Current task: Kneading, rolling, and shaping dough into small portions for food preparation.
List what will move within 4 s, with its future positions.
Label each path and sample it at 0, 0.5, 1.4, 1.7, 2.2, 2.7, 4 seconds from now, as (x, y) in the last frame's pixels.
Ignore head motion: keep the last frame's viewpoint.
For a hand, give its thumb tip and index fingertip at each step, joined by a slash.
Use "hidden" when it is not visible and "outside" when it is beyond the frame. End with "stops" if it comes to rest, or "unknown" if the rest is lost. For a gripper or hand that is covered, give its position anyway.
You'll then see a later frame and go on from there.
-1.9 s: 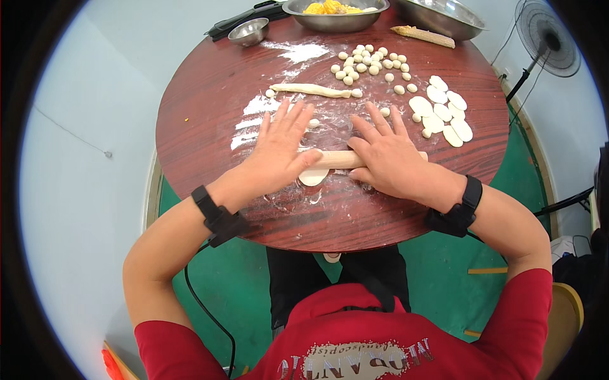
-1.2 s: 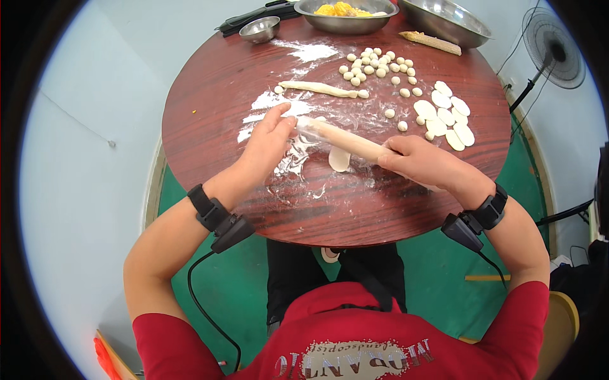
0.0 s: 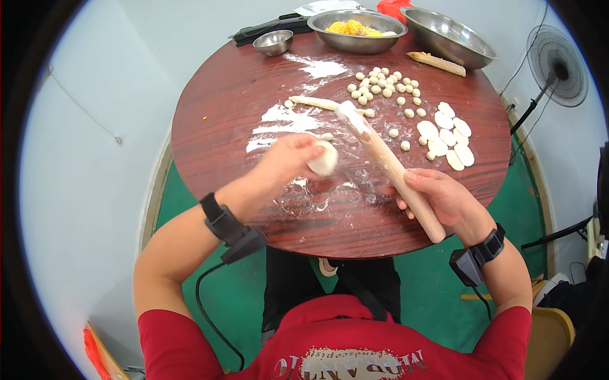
wooden rolling pin: (390, 167) (408, 179) (462, 161) (465, 163) (467, 164) (466, 164) (460, 165)
flat oval dough wrapper: (323, 158) (355, 148) (408, 133) (435, 133) stops
left hand: (322, 144)/(327, 148) (295, 157)/(301, 150) (411, 124)/(411, 128) (438, 126)/(434, 124) (420, 136)/(415, 133) (381, 146)/(380, 139) (386, 189)/(386, 141)
right hand: (408, 173)/(391, 182) (423, 190)/(409, 196) (471, 170)/(452, 164) (475, 170)/(456, 165) (477, 171)/(457, 166) (475, 170)/(457, 167) (471, 171)/(452, 169)

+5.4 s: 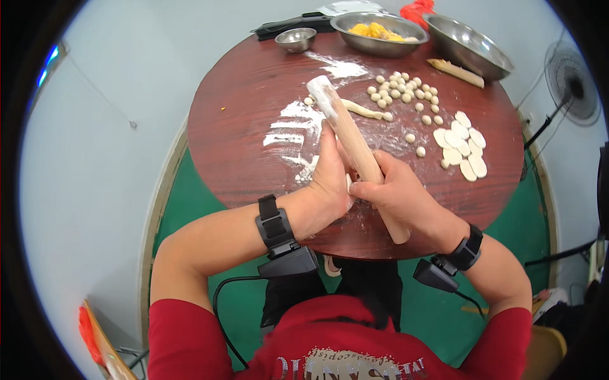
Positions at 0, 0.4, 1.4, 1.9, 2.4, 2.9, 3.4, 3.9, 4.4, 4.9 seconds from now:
wooden rolling pin: (361, 157) (350, 151) (378, 167) (364, 182) (363, 195) (379, 196) (401, 201) (406, 180) (379, 189) (377, 197)
small dough piece: (348, 181) (345, 181) (341, 180) (343, 178) (344, 176) (348, 190) (357, 191) (350, 183) (355, 183) (360, 182)
left hand: (323, 116)/(367, 140) (318, 111)/(357, 132) (310, 165)/(309, 162) (340, 192)/(337, 145) (338, 228)/(340, 169) (329, 172)/(340, 158) (340, 204)/(349, 194) (325, 179)/(322, 160) (351, 198)/(359, 152) unknown
right hand: (353, 189)/(353, 168) (340, 190)/(339, 169) (381, 187)/(393, 175) (360, 191)/(365, 158) (357, 228)/(359, 177) (388, 196)/(384, 184) (413, 207)/(413, 189) (414, 193)/(416, 173) (379, 202)/(388, 176) (368, 229)/(377, 179)

